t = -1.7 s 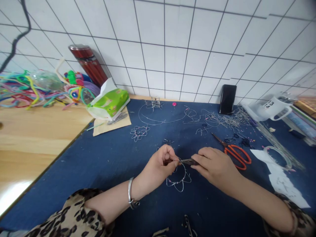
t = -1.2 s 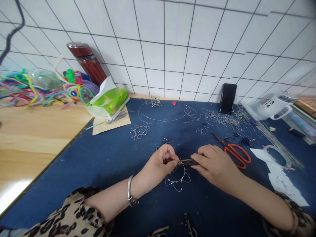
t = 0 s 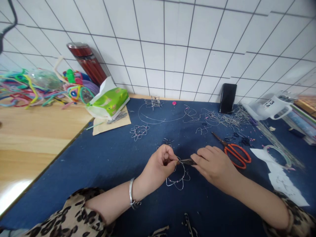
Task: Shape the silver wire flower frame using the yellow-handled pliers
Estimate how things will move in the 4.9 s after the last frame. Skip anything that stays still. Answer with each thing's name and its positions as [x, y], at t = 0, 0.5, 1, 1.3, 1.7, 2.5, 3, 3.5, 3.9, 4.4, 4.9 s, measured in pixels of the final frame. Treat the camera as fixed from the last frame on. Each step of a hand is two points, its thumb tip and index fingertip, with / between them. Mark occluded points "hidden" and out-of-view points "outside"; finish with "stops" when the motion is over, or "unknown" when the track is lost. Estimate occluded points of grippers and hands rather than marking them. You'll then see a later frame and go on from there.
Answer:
silver wire flower frame: [177, 172] [177, 172] [177, 171] [178, 171] [178, 171] [178, 170] [176, 168] [180, 173] [182, 176] stops
yellow-handled pliers: [190, 161] [190, 161] [190, 160] [190, 160] [190, 160] [191, 160] [193, 156] [203, 155] stops
left hand: [178, 162]/[175, 158] [177, 161]/[174, 157] [177, 159]/[173, 156] [177, 160]/[173, 156] [178, 159]/[173, 156] [178, 158]/[174, 154] [176, 157]/[176, 152] [181, 162]/[181, 158] [182, 166]/[184, 164] [185, 167]/[185, 164] [185, 165]/[185, 160]
right hand: [196, 164]/[193, 159] [195, 164]/[193, 158] [194, 163]/[193, 159] [194, 164]/[193, 159] [194, 163]/[192, 159] [194, 162]/[192, 159] [195, 159]/[194, 155] [188, 166]/[186, 164] [190, 163]/[190, 168] stops

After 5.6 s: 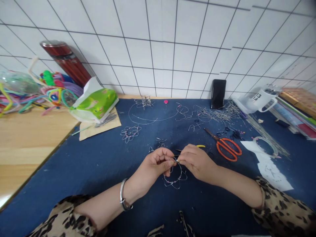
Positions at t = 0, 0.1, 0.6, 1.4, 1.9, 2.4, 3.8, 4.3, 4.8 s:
silver wire flower frame: [174, 172] [174, 173] [173, 173] [178, 179] [171, 168] [171, 164] [171, 168] stops
yellow-handled pliers: [191, 150] [191, 150] [191, 150] [191, 150] [187, 153] [188, 139] [181, 156] stops
left hand: [174, 161]/[174, 158] [174, 161]/[174, 158] [174, 162]/[176, 157] [176, 167]/[176, 170] [169, 159]/[169, 161] [167, 157]/[170, 153] [166, 158]/[172, 158] stops
right hand: [181, 162]/[178, 163] [181, 162]/[178, 164] [181, 161]/[182, 165] [181, 164]/[181, 168] [190, 157]/[187, 144] [191, 145]/[188, 142] [186, 162]/[185, 156] stops

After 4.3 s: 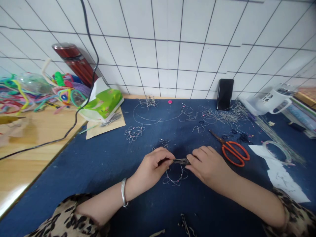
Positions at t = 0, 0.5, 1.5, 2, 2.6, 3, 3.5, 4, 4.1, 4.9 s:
silver wire flower frame: [175, 172] [174, 173] [177, 169] [177, 170] [178, 166] [178, 167] [177, 168] [177, 167] [178, 167] [173, 173]

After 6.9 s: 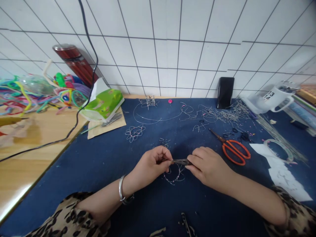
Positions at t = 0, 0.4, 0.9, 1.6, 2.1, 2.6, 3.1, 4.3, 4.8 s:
yellow-handled pliers: [186, 162] [186, 162] [186, 162] [187, 158] [187, 158] [188, 156] [185, 160] [183, 164] [185, 160]
left hand: [172, 161]/[171, 160] [172, 162]/[172, 161] [171, 161]/[171, 160] [172, 161]/[173, 157] [171, 157]/[170, 155] [173, 161]/[171, 156] [173, 162]/[172, 157] [172, 165]/[174, 171] [175, 162]/[178, 162]

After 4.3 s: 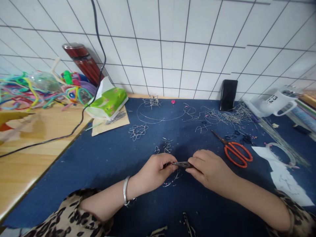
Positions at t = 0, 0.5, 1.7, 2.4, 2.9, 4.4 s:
silver wire flower frame: [171, 174] [173, 167] [170, 166] [169, 171] stops
yellow-handled pliers: [186, 165] [188, 160] [190, 158] stops
left hand: [175, 165]/[177, 170] [179, 161]/[181, 161] [175, 157]/[175, 163] [176, 160]/[176, 167] [178, 163]/[179, 166] [177, 163]/[177, 169]
right hand: [189, 169]/[190, 166] [190, 166]/[191, 163] [192, 164]/[191, 160] [192, 162]/[192, 157] [193, 164]/[191, 158] [193, 164]/[192, 159]

